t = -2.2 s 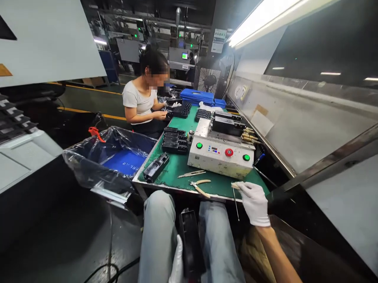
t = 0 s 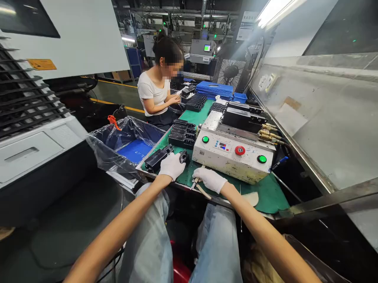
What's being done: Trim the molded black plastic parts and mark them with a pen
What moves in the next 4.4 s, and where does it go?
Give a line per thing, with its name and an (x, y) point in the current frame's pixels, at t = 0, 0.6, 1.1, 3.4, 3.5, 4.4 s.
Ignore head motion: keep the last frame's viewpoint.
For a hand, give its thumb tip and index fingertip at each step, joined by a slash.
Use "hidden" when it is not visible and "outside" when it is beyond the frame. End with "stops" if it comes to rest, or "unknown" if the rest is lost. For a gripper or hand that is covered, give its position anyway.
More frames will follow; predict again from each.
black molded plastic housing: (158, 157) (161, 157) (140, 165) hidden (156, 224) (163, 245)
slim trimming knife: (195, 182) (195, 184) (173, 194) (173, 235) (173, 238) (172, 227)
left hand: (185, 162)/(180, 160) (167, 152)/(161, 146) (135, 162)/(145, 161) unknown
right hand: (201, 179)/(193, 180) (197, 180)/(198, 181) (179, 199)/(172, 202) (175, 233)/(185, 240) (175, 233)/(184, 242) (174, 225)/(168, 223)

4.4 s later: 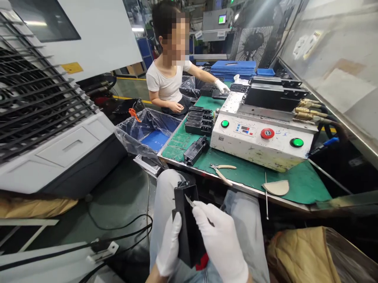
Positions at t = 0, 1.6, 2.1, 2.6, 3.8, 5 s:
black molded plastic housing: (188, 223) (186, 220) (187, 225) (189, 230) (186, 239) (195, 204)
slim trimming knife: (196, 208) (195, 204) (212, 196) (199, 199) (191, 200) (203, 249)
left hand: (176, 211)/(183, 202) (187, 220)/(182, 208) unknown
right hand: (198, 207)/(191, 205) (197, 202)/(189, 212) (211, 200)/(201, 210) (204, 197)/(202, 211) (197, 195)/(207, 208) (196, 244)/(206, 257)

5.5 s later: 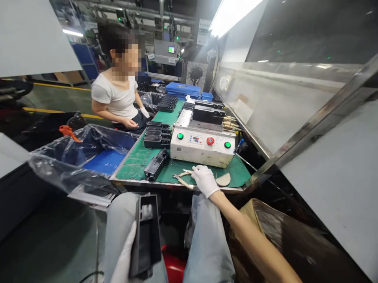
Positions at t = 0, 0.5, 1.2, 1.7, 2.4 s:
black molded plastic housing: (146, 236) (154, 241) (168, 251) (174, 256) (172, 257)
blue marker pen: (240, 145) (243, 144) (197, 191) (191, 192) (188, 205)
right hand: (195, 172)/(195, 167) (239, 140)/(239, 150) (186, 180)/(187, 196) (179, 183)/(178, 200) (172, 199)/(176, 215)

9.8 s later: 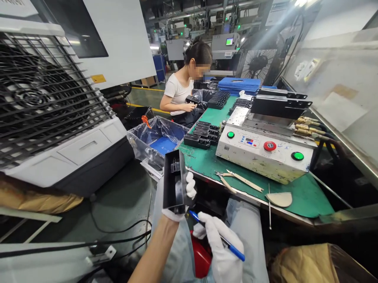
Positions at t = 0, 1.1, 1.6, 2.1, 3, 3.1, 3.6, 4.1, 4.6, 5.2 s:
black molded plastic housing: (175, 182) hidden hidden (195, 232) (203, 231) (203, 230) (200, 229) (197, 222) (202, 151) (204, 147)
blue marker pen: (217, 236) (234, 185) (235, 184) (249, 185) (230, 185) (233, 189) (228, 201) (220, 207) (279, 182) (342, 170)
right hand: (208, 220)/(198, 217) (227, 177)/(218, 183) (227, 175)/(217, 182) (239, 177)/(228, 186) (218, 178)/(213, 188) (219, 181)/(213, 191) (213, 195)/(209, 205) (203, 201)/(205, 211) (270, 179)/(259, 177) (339, 164)/(334, 161)

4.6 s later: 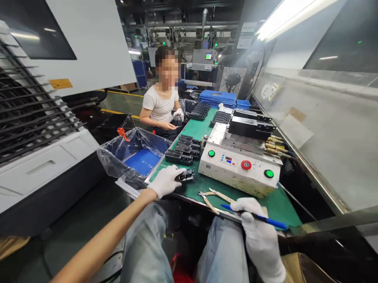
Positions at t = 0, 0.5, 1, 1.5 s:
black molded plastic housing: (182, 176) (185, 166) (197, 164) (190, 162)
blue marker pen: (254, 217) (302, 189) (299, 183) (295, 183)
left hand: (179, 183)/(185, 171) (181, 171)/(180, 163) (196, 166)/(193, 157) (251, 138)/(248, 125)
right hand: (246, 213)/(236, 210) (300, 184)/(295, 180) (295, 182)/(288, 180) (307, 185)/(300, 172)

